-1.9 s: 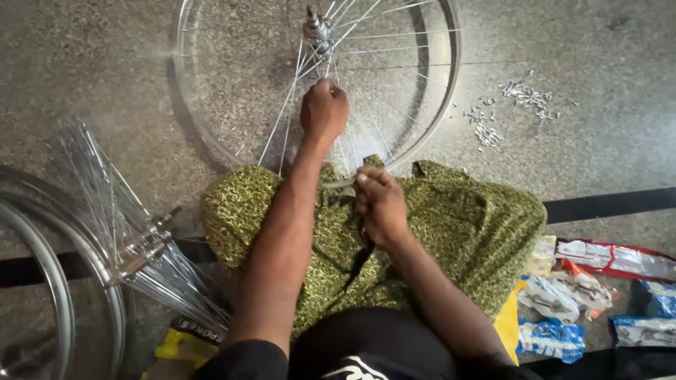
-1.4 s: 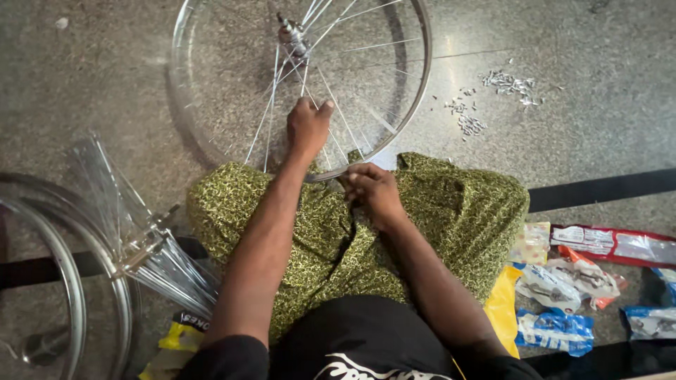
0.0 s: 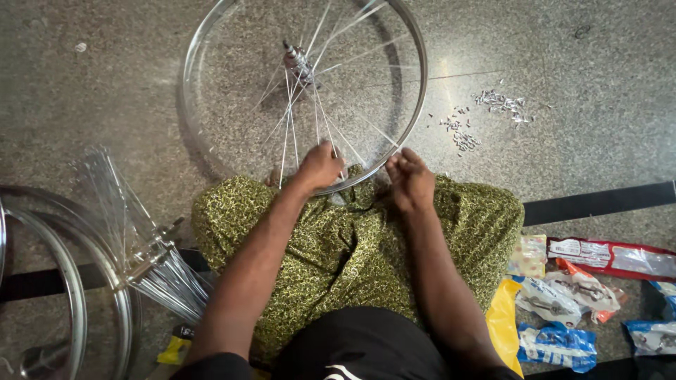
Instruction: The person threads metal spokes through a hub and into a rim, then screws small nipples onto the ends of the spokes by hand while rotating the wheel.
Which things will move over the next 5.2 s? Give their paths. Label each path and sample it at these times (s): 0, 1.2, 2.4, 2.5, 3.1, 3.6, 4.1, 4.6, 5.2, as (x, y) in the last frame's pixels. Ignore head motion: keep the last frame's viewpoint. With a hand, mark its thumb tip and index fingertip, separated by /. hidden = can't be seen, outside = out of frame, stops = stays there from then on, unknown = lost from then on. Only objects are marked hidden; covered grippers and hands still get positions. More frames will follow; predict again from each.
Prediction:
partly laced bicycle wheel: (303, 72) (300, 69) (302, 63) (301, 64) (302, 64) (296, 60) (296, 64) (299, 62) (295, 69)
left hand: (340, 162)/(335, 160) (375, 152)/(363, 142) (377, 158)/(375, 155) (376, 151)/(364, 157) (371, 158)/(364, 163) (368, 161)/(366, 165) (364, 162)/(349, 173) (356, 149)/(344, 131) (369, 152)/(366, 157)
right hand: (403, 159)/(401, 148) (381, 176)/(379, 172) (377, 170)/(383, 170) (376, 172)/(381, 170) (379, 168)/(380, 171) (404, 169)/(397, 159) (401, 161)/(400, 156) (378, 165)/(376, 164) (374, 170)/(375, 171)

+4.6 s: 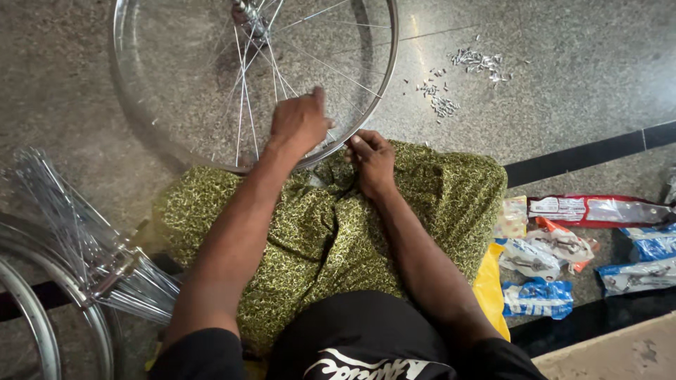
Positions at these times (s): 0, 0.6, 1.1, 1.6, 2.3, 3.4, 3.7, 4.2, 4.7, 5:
partly laced bicycle wheel: (256, 28) (253, 37) (250, 37) (251, 40) (255, 43) (257, 39) (257, 38) (256, 31) (264, 29) (252, 30)
left hand: (331, 123)/(316, 104) (345, 126)/(342, 131) (346, 125)/(344, 131) (345, 126)/(343, 133) (348, 138)/(344, 140) (345, 136)/(331, 149) (340, 134)/(329, 148) (326, 144)/(322, 156) (280, 66)/(293, 93) (275, 77)/(270, 74)
right hand: (355, 139)/(353, 138) (352, 144)/(354, 145) (348, 145)/(351, 141) (349, 142)/(355, 138) (347, 150)/(352, 149) (348, 150)/(351, 150) (348, 150)/(350, 149) (351, 136)/(349, 136) (333, 55)/(344, 57) (310, 63)/(303, 67)

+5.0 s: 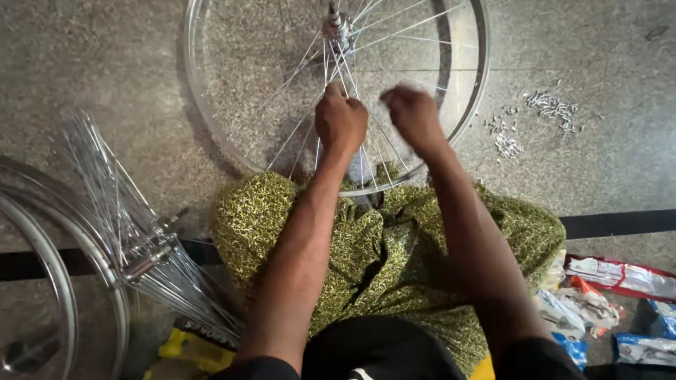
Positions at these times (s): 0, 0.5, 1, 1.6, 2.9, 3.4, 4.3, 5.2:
partly laced bicycle wheel: (338, 47) (340, 49) (334, 51) (343, 45) (338, 64) (342, 66) (339, 55) (345, 51)
left hand: (348, 98)/(342, 93) (354, 91)/(357, 93) (373, 93)/(379, 89) (394, 154)/(380, 146) (402, 165)/(394, 155) (405, 161)/(388, 153) (401, 173)/(396, 175) (401, 173)/(396, 175)
right hand: (388, 94)/(378, 94) (362, 25)/(361, 31) (440, 112)/(435, 119) (449, 188)/(439, 173) (407, 188)/(413, 188) (403, 185)/(412, 184) (402, 183)/(407, 186) (477, 144)/(513, 136)

